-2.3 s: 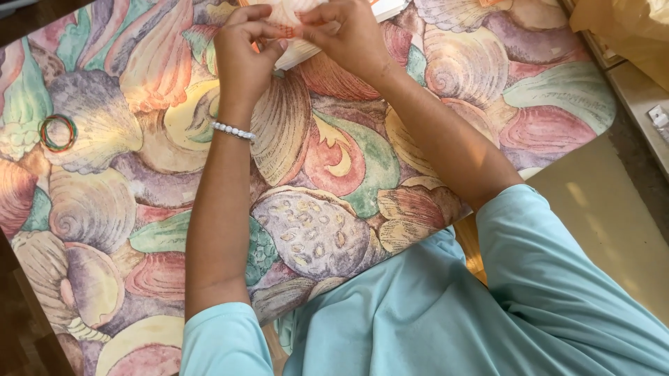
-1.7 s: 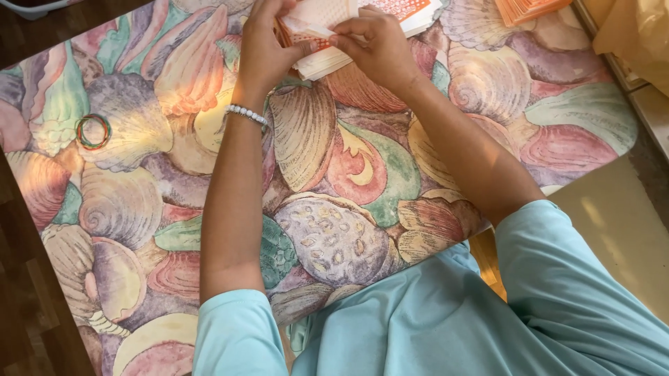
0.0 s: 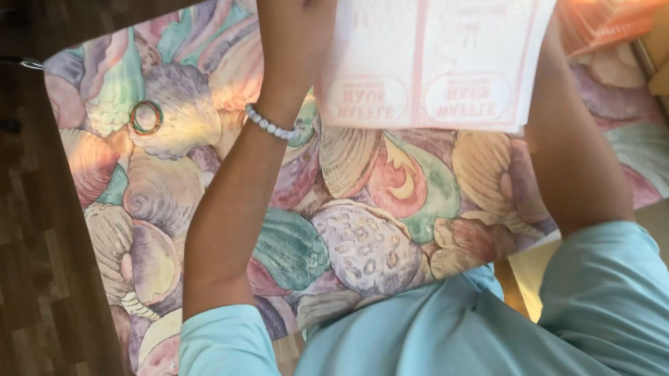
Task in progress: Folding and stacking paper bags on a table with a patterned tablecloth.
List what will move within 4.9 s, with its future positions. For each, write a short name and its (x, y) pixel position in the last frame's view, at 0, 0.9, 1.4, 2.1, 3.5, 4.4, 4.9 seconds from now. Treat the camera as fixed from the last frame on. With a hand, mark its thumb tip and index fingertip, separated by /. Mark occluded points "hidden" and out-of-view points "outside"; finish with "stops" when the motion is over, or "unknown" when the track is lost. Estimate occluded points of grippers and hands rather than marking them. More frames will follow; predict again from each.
orange and white printed paper bag: (426, 37) (404, 112) (403, 109) (409, 105) (406, 102) (398, 107) (395, 121)
left hand: (341, 6)/(314, 35) (348, 122)/(340, 109) (342, 123)/(337, 114) (349, 131)/(341, 120) (343, 124)/(343, 113) (339, 126)/(343, 121) (337, 128)/(343, 129)
right hand: (501, 18)/outside (449, 100)/(453, 95) (447, 101)/(458, 93) (447, 97)/(469, 74) (441, 101)/(458, 82) (437, 101)/(452, 95) unknown

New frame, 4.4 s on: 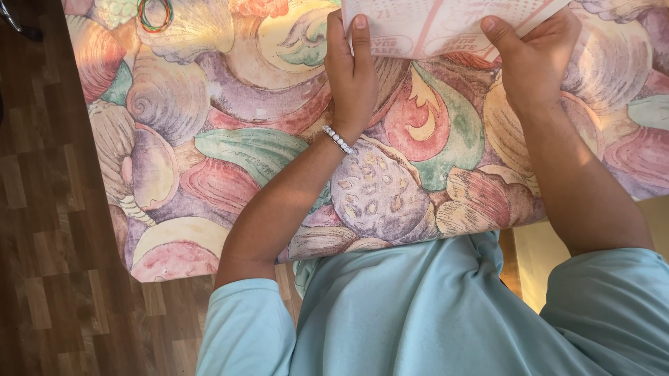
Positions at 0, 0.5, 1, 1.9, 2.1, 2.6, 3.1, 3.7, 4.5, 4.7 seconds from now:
orange and white printed paper bag: (432, 15) (425, 23) (453, 84) (422, 128) stops
left hand: (359, 23)/(364, 23) (356, 24)/(363, 32) (365, 92)/(370, 88) (363, 81)/(363, 80) (355, 76)/(363, 83) (352, 76)/(354, 82) (352, 71)/(368, 72) (360, 82)/(349, 87) (355, 78)/(356, 82) (362, 78)/(353, 83)

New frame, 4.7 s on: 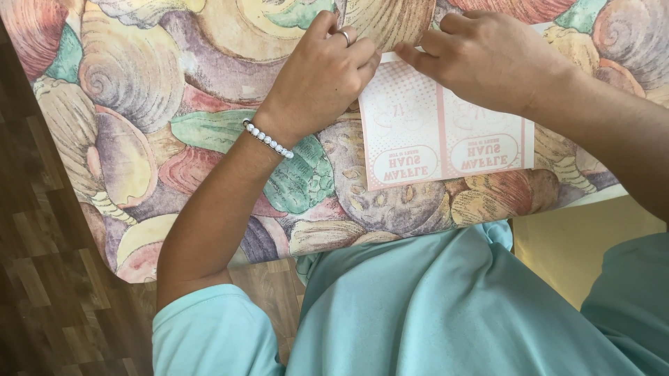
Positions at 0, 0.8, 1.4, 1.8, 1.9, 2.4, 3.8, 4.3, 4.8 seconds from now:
left hand: (377, 52)/(365, 58) (361, 58)/(350, 85) (369, 63)/(361, 65) (379, 92)/(396, 51) (379, 93)/(395, 51) (372, 87)/(405, 43) (394, 75)/(427, 41) (393, 81)/(423, 43) (397, 76)/(424, 42)
right hand: (438, 55)/(406, 49) (437, 49)/(395, 52) (439, 45)/(393, 52) (475, 37)/(457, 46) (504, 28)/(475, 40) (500, 38)/(465, 41) unknown

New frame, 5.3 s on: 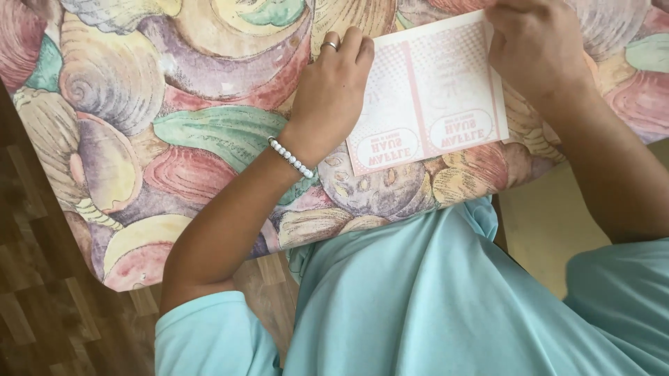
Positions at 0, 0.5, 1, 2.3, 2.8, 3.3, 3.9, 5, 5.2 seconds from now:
orange and white printed paper bag: (416, 94) (419, 89) (419, 90) (470, 41) (424, 42) (433, 113) (386, 115) stops
left hand: (340, 66)/(362, 44) (347, 62)/(370, 37) (361, 75)/(379, 34) (395, 54)/(390, 60) (383, 55)/(386, 53) (383, 120)/(374, 101) (320, 89)/(314, 56) (322, 85)/(306, 39) (320, 84)/(312, 50)
right hand: (520, 23)/(507, 41) (442, 39)/(427, 53) (413, 50)/(393, 43) unknown

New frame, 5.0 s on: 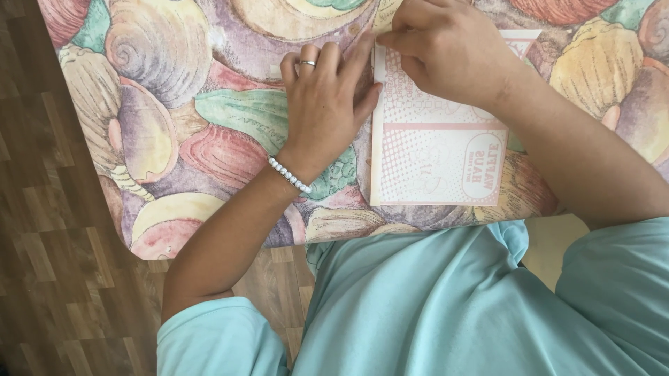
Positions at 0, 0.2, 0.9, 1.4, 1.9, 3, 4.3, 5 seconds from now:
left hand: (379, 80)/(373, 30) (378, 80)/(377, 42) (376, 81)/(377, 38) (376, 74)/(391, 24) (375, 72)/(406, 35) (374, 78)/(406, 40) (378, 78)/(419, 44) (388, 79)/(414, 38)
right hand: (405, 42)/(383, 43) (406, 38)/(399, 47) (409, 32)/(430, 61) (421, 43)/(423, 57) (528, 29)/(492, 35) (507, 49)/(466, 46) (498, 43)/(497, 54) unknown

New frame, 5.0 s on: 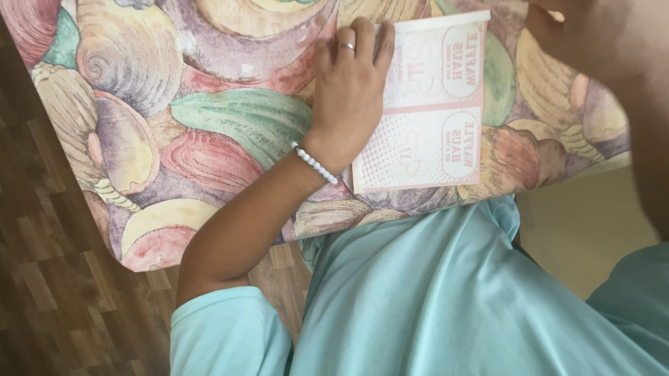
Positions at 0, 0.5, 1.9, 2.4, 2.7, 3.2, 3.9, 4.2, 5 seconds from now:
orange and white printed paper bag: (420, 104) (422, 107) (458, 38) outside outside (490, 38) (474, 33) outside (492, 9)
left hand: (364, 67)/(384, 24) (346, 47)/(370, 31) unknown

